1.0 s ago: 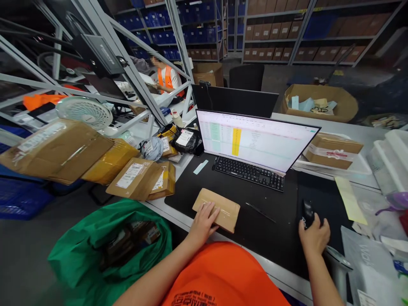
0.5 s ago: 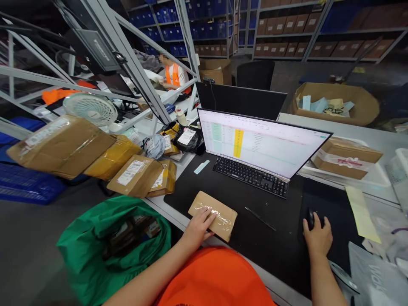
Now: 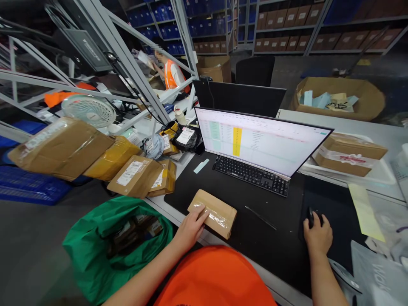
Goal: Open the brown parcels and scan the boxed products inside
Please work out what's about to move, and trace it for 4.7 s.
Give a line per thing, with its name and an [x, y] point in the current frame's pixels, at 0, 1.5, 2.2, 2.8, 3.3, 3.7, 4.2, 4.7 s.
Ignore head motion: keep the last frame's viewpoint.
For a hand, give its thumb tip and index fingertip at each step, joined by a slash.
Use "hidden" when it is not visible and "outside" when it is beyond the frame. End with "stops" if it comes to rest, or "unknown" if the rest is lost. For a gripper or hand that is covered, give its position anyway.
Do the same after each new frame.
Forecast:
small taped brown cardboard parcel: [213, 213] [203, 216] [207, 215] [210, 214] [212, 216] [210, 216] [198, 210] [208, 217]
thin black utility knife: [260, 218] [195, 204] [248, 209] [227, 198] [226, 199] [226, 200] [195, 207] [222, 227]
left hand: [199, 223]/[209, 212] [201, 227]/[201, 219] [202, 215]/[210, 213] [213, 229]/[221, 220] [198, 216]/[206, 211] [200, 216]/[205, 212] [196, 222]/[199, 223] [197, 220]/[198, 224]
right hand: [308, 219]/[314, 213] [201, 208]/[197, 202] [242, 219]/[244, 205] [220, 213]/[226, 201] [220, 220]/[225, 202] [221, 219]/[226, 204] [198, 212]/[200, 210] [228, 237]/[226, 227]

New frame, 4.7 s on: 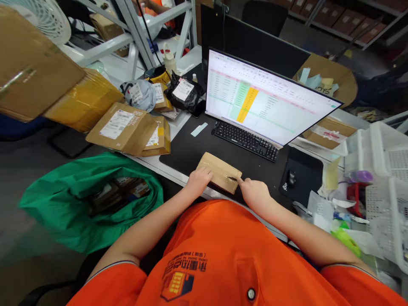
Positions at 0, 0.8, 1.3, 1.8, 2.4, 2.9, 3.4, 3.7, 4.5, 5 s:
small taped brown cardboard parcel: [219, 173] [219, 171] [215, 174] [220, 179] [215, 178] [211, 173] [211, 157] [210, 158] [209, 158] [203, 159]
pale blue-white product box: hidden hidden [218, 174] [218, 174] [218, 174] [210, 166] [208, 156] [207, 156] [207, 157] [205, 152]
thin black utility knife: [235, 179] [230, 162] [229, 161] [235, 163] [234, 186] [268, 170] [222, 182] [222, 184] [260, 172] [266, 180]
left hand: [209, 175]/[209, 178] [218, 176]/[224, 172] [220, 183]/[218, 187] [220, 174]/[226, 164] [221, 170]/[224, 160] [209, 159]/[207, 150] [206, 158]/[192, 144] [204, 158]/[192, 145] [194, 162]/[188, 147] [194, 157]/[195, 147]
right hand: [245, 185]/[238, 179] [229, 172]/[232, 159] [233, 170]/[237, 160] [242, 169]/[242, 162] [257, 195]/[249, 185] [285, 179]/[282, 170] [229, 191]/[227, 187] [225, 194]/[223, 189] [259, 180]/[261, 171] [202, 170]/[202, 163]

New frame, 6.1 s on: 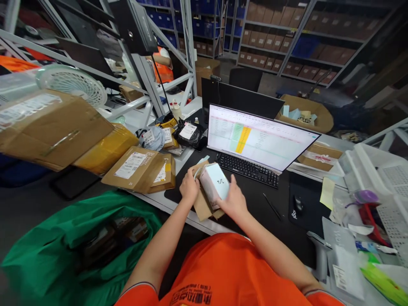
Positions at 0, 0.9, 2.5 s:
small taped brown cardboard parcel: [205, 197] [208, 185] [208, 185]
pale blue-white product box: [215, 184] [260, 190] [276, 200]
grey handheld barcode scanner: [320, 250] [320, 250] [313, 234]
left hand: [196, 178]/[194, 170] [259, 195]/[247, 190] [273, 198]/[258, 186]
right hand: [220, 197]/[233, 174] [257, 227]/[254, 217] [318, 232]/[324, 231]

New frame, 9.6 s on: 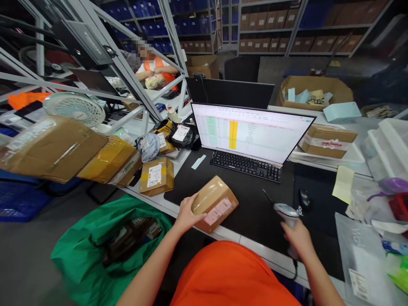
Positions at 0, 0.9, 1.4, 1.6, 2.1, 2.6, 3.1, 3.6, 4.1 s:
brown cardboard parcel with white label: [214, 205] [224, 203] [224, 201] [223, 200] [222, 199] [214, 202] [207, 206] [211, 204] [212, 201]
thin black utility knife: [268, 197] [268, 197] [268, 197] [268, 197] [269, 197] [214, 194] [219, 204] [262, 216] [270, 214]
grey handheld barcode scanner: [288, 218] [325, 242] stops
left hand: [205, 214]/[198, 194] [210, 210]/[221, 199] [213, 214]/[221, 200] [214, 214]/[221, 201] [217, 213]/[218, 205] [216, 213]/[215, 209] [214, 214]/[212, 213] [215, 211]/[219, 204] [215, 205]/[220, 203]
right hand: [283, 222]/[286, 222] [299, 197]/[309, 192] [297, 197]/[303, 191] [297, 196]/[303, 191] [276, 207]/[278, 203] [224, 200]/[218, 190] [225, 213]/[220, 203] [269, 222]/[264, 215] [231, 206]/[230, 192]

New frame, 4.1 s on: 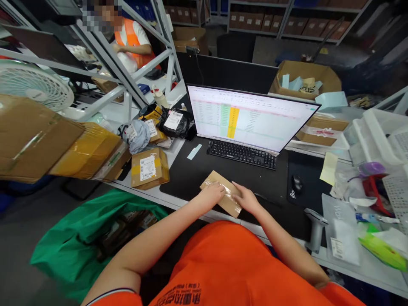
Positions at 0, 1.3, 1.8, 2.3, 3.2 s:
left hand: [219, 195]/[224, 194] [206, 194]/[203, 197] [208, 192]/[205, 197] [203, 192]/[201, 196] [218, 200]/[214, 206]
right hand: [235, 196]/[233, 182] [218, 197]/[223, 181] unknown

